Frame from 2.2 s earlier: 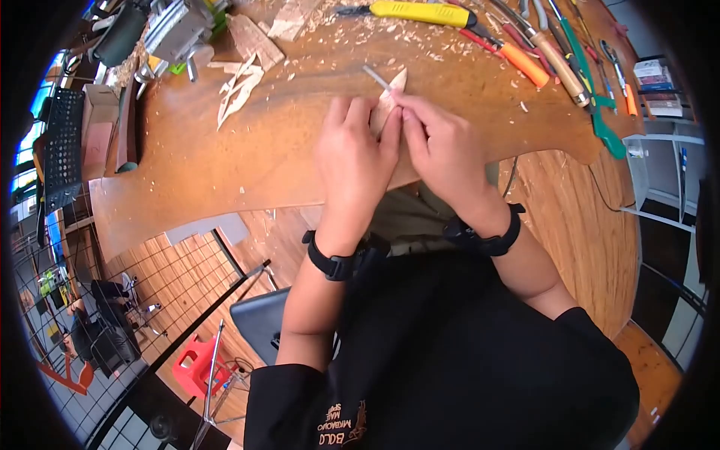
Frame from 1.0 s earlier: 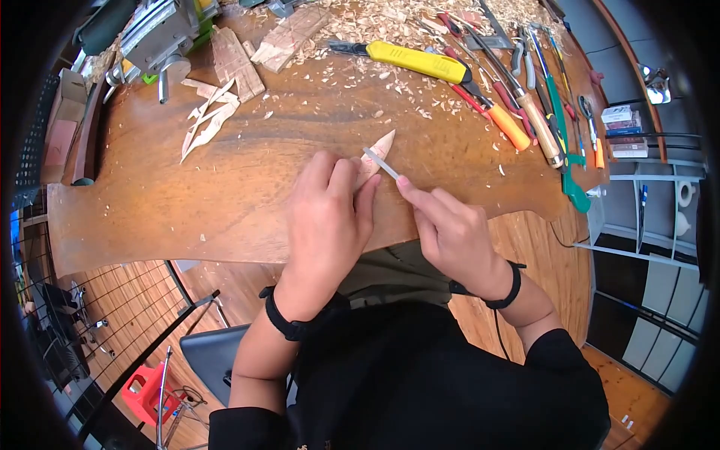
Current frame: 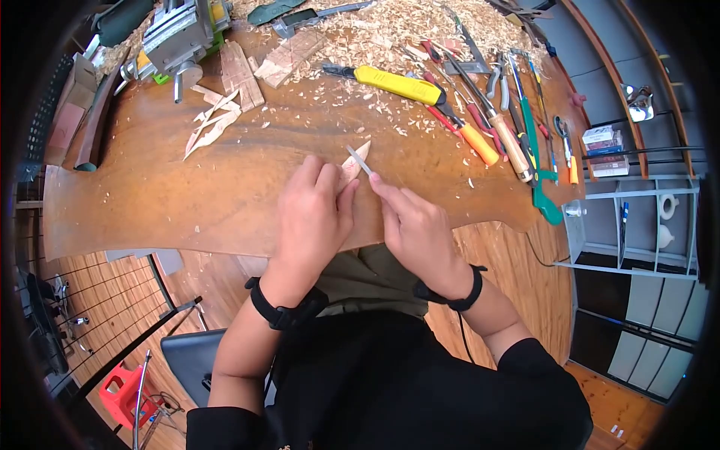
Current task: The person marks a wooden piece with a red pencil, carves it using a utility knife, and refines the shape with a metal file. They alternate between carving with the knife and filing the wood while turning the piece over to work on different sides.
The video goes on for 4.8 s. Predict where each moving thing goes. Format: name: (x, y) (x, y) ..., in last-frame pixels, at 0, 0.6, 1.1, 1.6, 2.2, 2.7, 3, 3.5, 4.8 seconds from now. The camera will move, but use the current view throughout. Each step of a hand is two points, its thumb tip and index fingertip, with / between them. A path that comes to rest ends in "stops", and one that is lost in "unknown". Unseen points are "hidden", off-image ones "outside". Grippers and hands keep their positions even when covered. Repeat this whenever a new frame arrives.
small metal file with red handle: (379, 183) (368, 161) (378, 162) (383, 171) (395, 155) (393, 155) (373, 179) (391, 155) (381, 159)
left hand: (350, 184)/(338, 182) (349, 184)/(340, 174) (354, 189)/(345, 179) (356, 190)/(344, 180) (361, 185)/(344, 175) (357, 185)/(338, 172) (352, 186)/(335, 177) (356, 182)/(350, 167) (361, 177)/(350, 165)
right hand: (388, 203)/(372, 176) (381, 191)/(364, 159) (388, 187)/(375, 163) (394, 198)/(380, 170) (390, 168)/(388, 163) (387, 172)/(387, 168) (379, 183)/(379, 185) (396, 161)/(395, 178) (395, 176)/(391, 177)

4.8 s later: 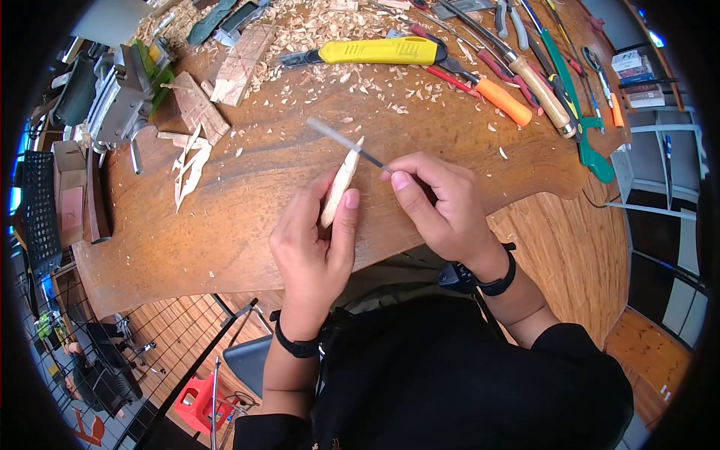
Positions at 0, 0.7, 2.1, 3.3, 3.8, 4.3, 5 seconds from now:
pointed carved wooden piece: (341, 184) (342, 186) (337, 189) (326, 181) (326, 179) (312, 174) (310, 176)
small metal file with red handle: (374, 161) (374, 160) (368, 168) (368, 183) (371, 186) (370, 176) (369, 176)
left hand: (352, 192)/(337, 177) (353, 191)/(337, 176) (347, 191)/(323, 170) (338, 192)/(313, 172) (340, 194)/(316, 172) (321, 189)/(321, 172) (300, 191)/(315, 176)
right hand: (396, 180)/(392, 179) (388, 182)/(387, 179) (376, 188)/(380, 180) (381, 194)/(385, 176) stops

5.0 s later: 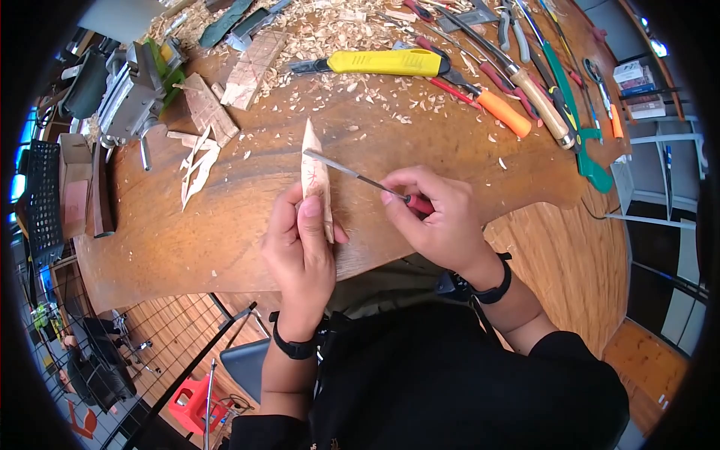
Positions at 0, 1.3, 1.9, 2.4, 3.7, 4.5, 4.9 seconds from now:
pointed carved wooden piece: (316, 180) (328, 173) (316, 169) (331, 178) (350, 176) (369, 180) (369, 180)
left hand: (306, 195)/(320, 181) (322, 199)/(302, 191) (331, 206)/(302, 189) (341, 198)/(309, 192) (350, 200)/(324, 196) (369, 209)/(322, 178) (404, 285)/(286, 150)

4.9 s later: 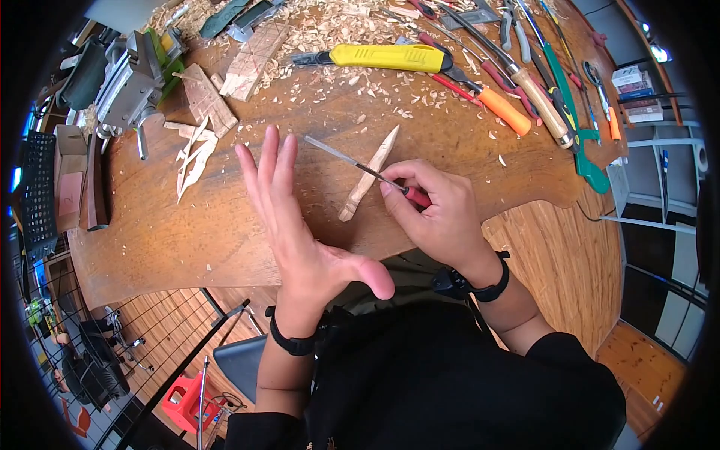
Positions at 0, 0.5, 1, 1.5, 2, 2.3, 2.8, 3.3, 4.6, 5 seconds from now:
left hand: (405, 280)/(287, 139) (373, 245)/(254, 146) (297, 214)/(290, 244) (297, 208)/(292, 255) (351, 195)/(330, 195) (358, 198)/(340, 190) (362, 197)/(348, 193) (358, 192)/(347, 193) (354, 192)/(343, 194) unknown

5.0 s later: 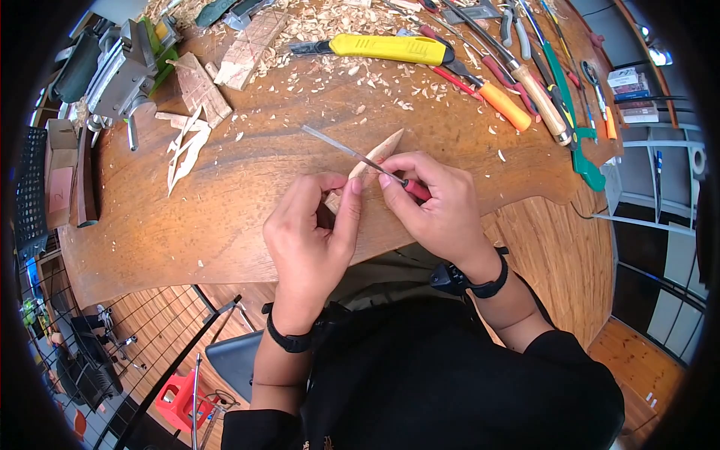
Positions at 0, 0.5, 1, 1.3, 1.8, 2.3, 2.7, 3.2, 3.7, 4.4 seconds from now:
pointed carved wooden piece: (362, 168) (360, 165) (358, 166) (368, 170) (353, 161) (348, 163) (354, 164) (359, 158) (351, 162) (336, 172)
small metal file with red handle: (372, 164) (372, 164) (374, 161) (391, 140) (385, 174) (357, 151) (377, 176) (378, 164) (371, 158) (361, 156)
right hand: (386, 182)/(387, 168) (387, 182)/(388, 169) (388, 180)/(390, 166) (397, 168)/(398, 153) (402, 186)/(393, 167) (380, 178)/(348, 143) (382, 193)/(360, 159) (380, 196)/(361, 164) (391, 189)/(368, 156) (371, 176)/(360, 142)

